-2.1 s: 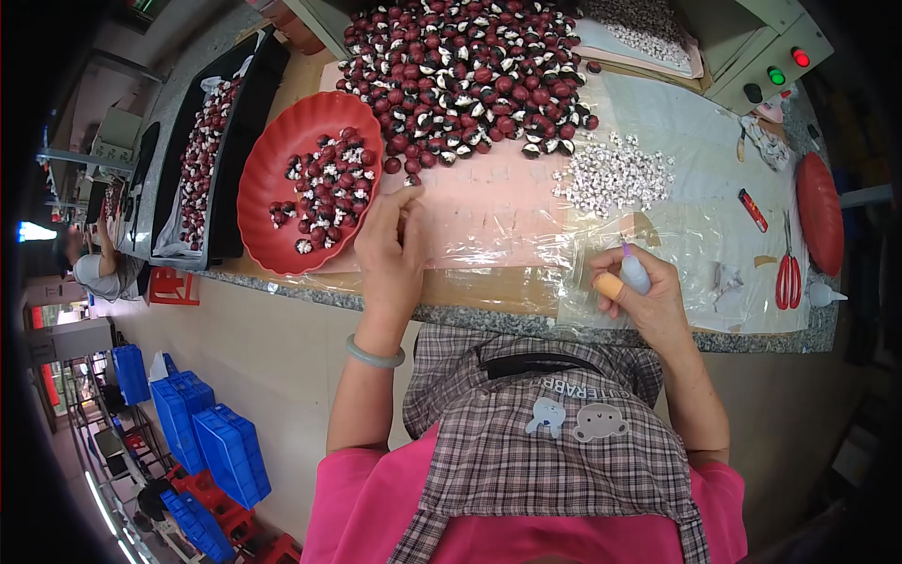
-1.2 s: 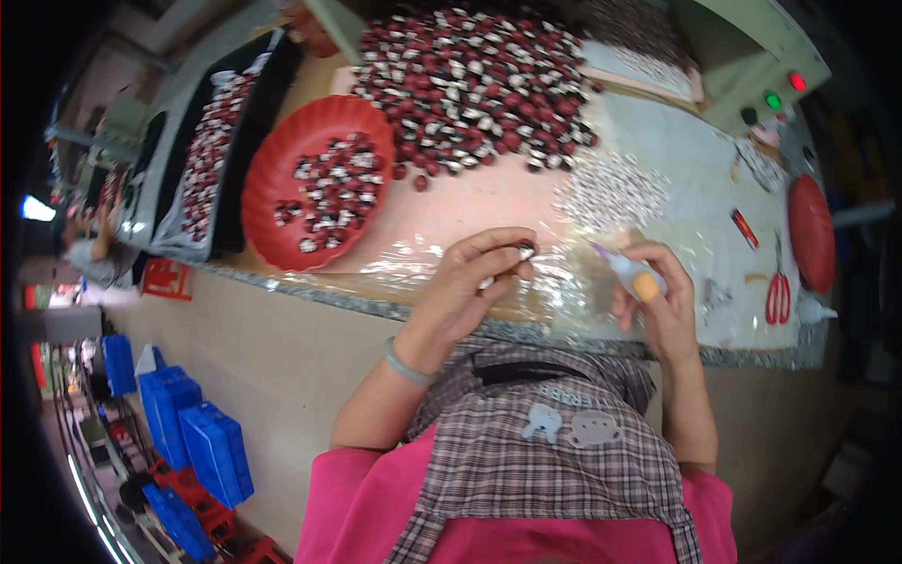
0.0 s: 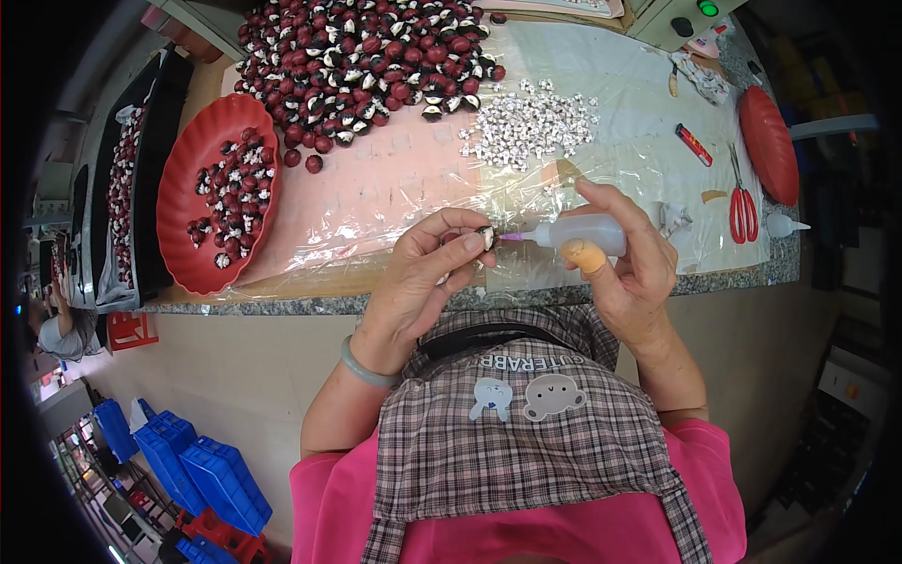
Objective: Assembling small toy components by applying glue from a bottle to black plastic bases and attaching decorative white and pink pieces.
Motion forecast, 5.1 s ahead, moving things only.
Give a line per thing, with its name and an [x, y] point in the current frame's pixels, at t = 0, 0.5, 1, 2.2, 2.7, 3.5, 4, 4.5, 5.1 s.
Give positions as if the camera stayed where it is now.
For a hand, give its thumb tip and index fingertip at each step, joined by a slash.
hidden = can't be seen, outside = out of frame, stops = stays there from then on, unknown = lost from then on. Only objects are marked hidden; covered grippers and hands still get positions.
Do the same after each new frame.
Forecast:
glue bottle with purple nozzle: [582, 235] [617, 186] [572, 196] [562, 248] [553, 262] [585, 235] [575, 221] [594, 224] [583, 237]
black, white and maroon toy base: [313, 164] [313, 164] [313, 164] [313, 164] [313, 164] [388, 191] [452, 218] [478, 238] [485, 245]
left hand: [472, 235]/[484, 221] [461, 237]/[476, 215] [459, 234]/[475, 212] [499, 258]/[503, 228] [493, 256]/[501, 232] [326, 174]/[323, 153] [446, 223]/[460, 196] [475, 240]/[484, 217] [481, 248]/[491, 228]
right hand: [562, 249]/[581, 187] [609, 204]/[615, 156] [555, 201]/[559, 178] [523, 247]/[526, 235] [508, 254]/[516, 238] [542, 238]/[538, 216] [563, 228]/[562, 197] [581, 234]/[594, 182] [564, 250]/[583, 192]

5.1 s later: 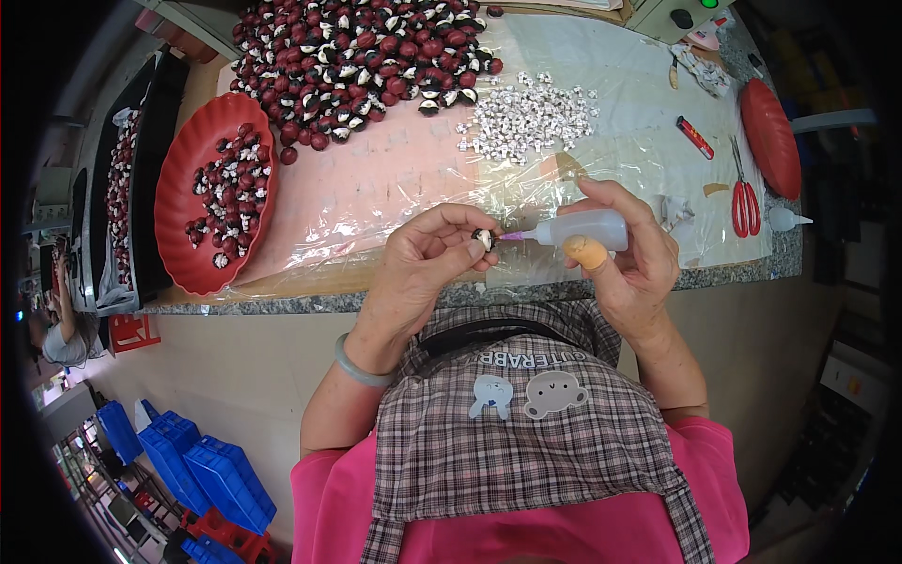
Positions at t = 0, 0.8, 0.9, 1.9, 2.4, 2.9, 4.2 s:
glue bottle with purple nozzle: [584, 231] [580, 173] [580, 171] [535, 172] [554, 163] [540, 164] [544, 243]
black, white and maroon toy base: [483, 240] [457, 227] [457, 227] [457, 224] [459, 222] [457, 222] [482, 234]
left hand: [480, 243]/[489, 223] [453, 234]/[465, 209] [453, 234]/[465, 209] [456, 230]/[468, 205] [457, 230]/[467, 204] [456, 230]/[465, 204] [480, 242]/[487, 211]
right hand: [564, 244]/[583, 185] [567, 186]/[564, 148] [566, 184]/[562, 148] [527, 182]/[529, 156] [537, 169]/[539, 151] [531, 175]/[529, 153] [508, 243]/[505, 224]

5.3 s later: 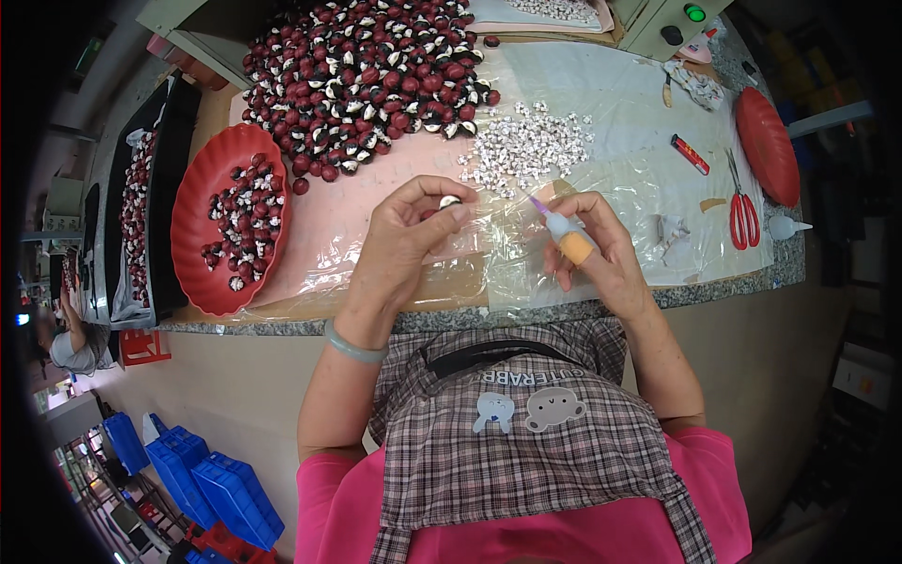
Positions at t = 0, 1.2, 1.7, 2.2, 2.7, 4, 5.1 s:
glue bottle with purple nozzle: [568, 233] [584, 242] [586, 246] [572, 198] [528, 195] [542, 260] [576, 239]
black, white and maroon toy base: [450, 204] [485, 251] [484, 252] [445, 243] [436, 248] [480, 259] hidden
left hand: [465, 214]/[467, 187] [482, 260]/[490, 232] [478, 256]/[488, 232] [441, 249]/[450, 221] [431, 255]/[442, 224] [482, 270]/[489, 244] [447, 190]/[442, 181]
right hand: [564, 239]/[555, 219] [568, 251]/[584, 199] [563, 263]/[583, 208] [543, 208]/[546, 181] [517, 199]/[519, 184] [498, 264]/[502, 256] [554, 250]/[562, 215]

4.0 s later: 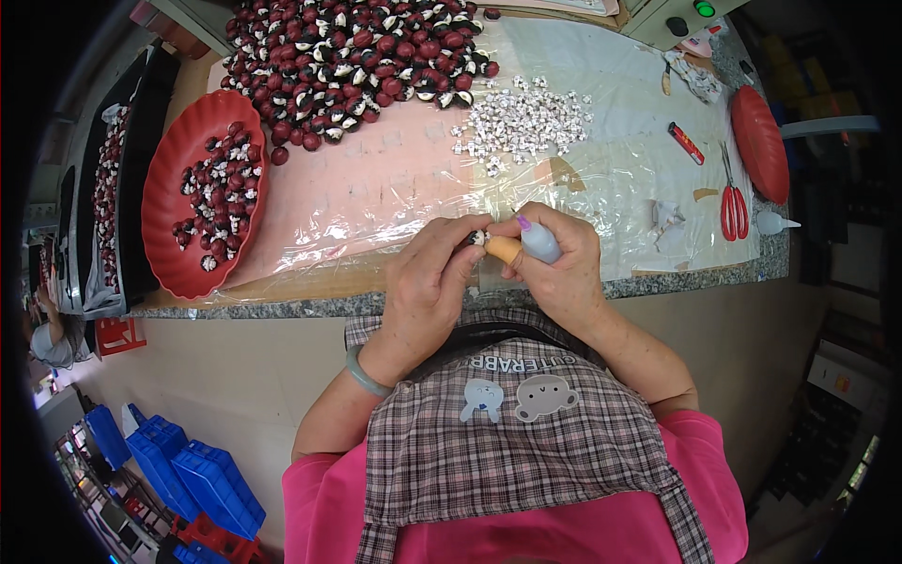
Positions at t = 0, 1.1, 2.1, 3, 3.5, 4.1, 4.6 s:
glue bottle with purple nozzle: [540, 241] [574, 221] [598, 230] [590, 234] [581, 179] [538, 172] [561, 201]
black, white and maroon toy base: hidden [433, 160] [483, 234] [480, 234] [466, 233] [456, 239] [478, 233]
left hand: [476, 250]/[484, 222] [441, 164]/[435, 154] [474, 237]/[486, 213] [471, 236]/[484, 214] [458, 236]/[471, 211] [453, 246]/[466, 217] [478, 243]/[488, 217]
right hand: [493, 244]/[498, 236] [552, 231]/[561, 196] [577, 241]/[599, 178] [565, 246]/[590, 184] [551, 191]/[555, 155] [539, 178]/[528, 156] [521, 224]/[520, 199]

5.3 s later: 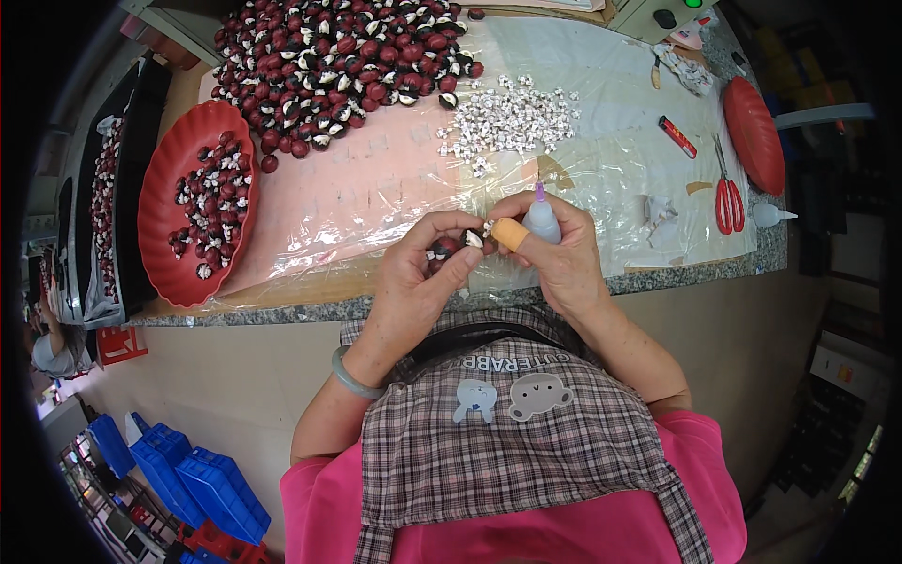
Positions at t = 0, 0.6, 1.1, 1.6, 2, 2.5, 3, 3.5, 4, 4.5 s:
glue bottle with purple nozzle: [541, 220] [541, 241] [541, 260] [538, 239] [557, 236] [559, 228] [573, 209] [569, 228] [562, 236] [574, 191]
black, white and maroon toy base: [472, 238] [477, 240] [480, 248] [329, 206] hidden hidden hidden hidden hidden hidden
black, white and maroon toy base: hidden hidden hidden hidden [318, 139] [377, 144] [452, 228] [459, 233] [462, 237] [436, 226]
small white and pink decorative piece: [488, 226] [488, 233] [486, 245] [339, 202] hidden hidden hidden hidden hidden hidden
left hand: [477, 254]/[476, 226] [484, 256]/[476, 227] [479, 261]/[481, 233] [331, 218]/[329, 193] [310, 151]/[311, 123] [387, 153]/[383, 129] [449, 237]/[454, 210] [457, 244]/[463, 215] [462, 246]/[467, 217] [432, 233]/[441, 202]
right hand: [501, 226]/[494, 217] [498, 237]/[499, 226] [495, 252]/[503, 243] [488, 245]/[485, 213] [512, 239]/[510, 220] [534, 237]/[550, 194] [555, 223]/[567, 168] [550, 243]/[573, 179] [541, 247]/[565, 184] [562, 211]/[574, 169]

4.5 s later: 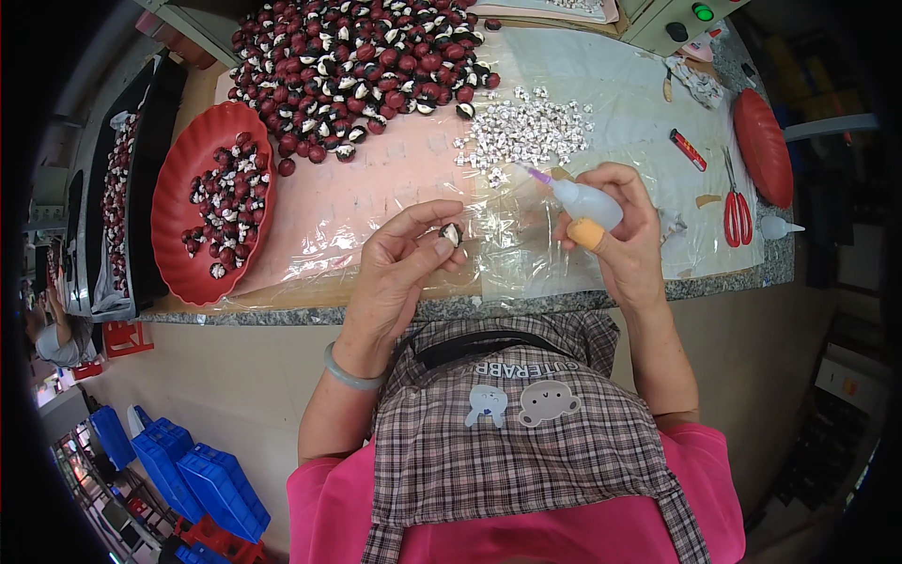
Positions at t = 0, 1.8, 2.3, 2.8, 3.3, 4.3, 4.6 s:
glue bottle with purple nozzle: [586, 203] [548, 219] [540, 248] [533, 260] [563, 240] [589, 217] [590, 224]
black, white and maroon toy base: [451, 234] [457, 243] [475, 251] [476, 252] hidden hidden hidden
black, white and maroon toy base: hidden hidden hidden hidden [464, 110] [469, 232] [475, 240]
small white and pink decorative piece: hidden [498, 228] [490, 250] [481, 250] hidden hidden hidden
left hand: [447, 241]/[456, 210] [451, 251]/[460, 223] [471, 260]/[473, 231] [475, 262]/[477, 233] [448, 135]/[463, 116] [464, 240]/[474, 210] [472, 253]/[478, 222]
right hand: [575, 222]/[587, 181] [512, 235]/[502, 217] [512, 259]/[505, 239] [495, 263]/[492, 244] [521, 247]/[522, 221] [574, 230]/[578, 188] [575, 233]/[586, 180]

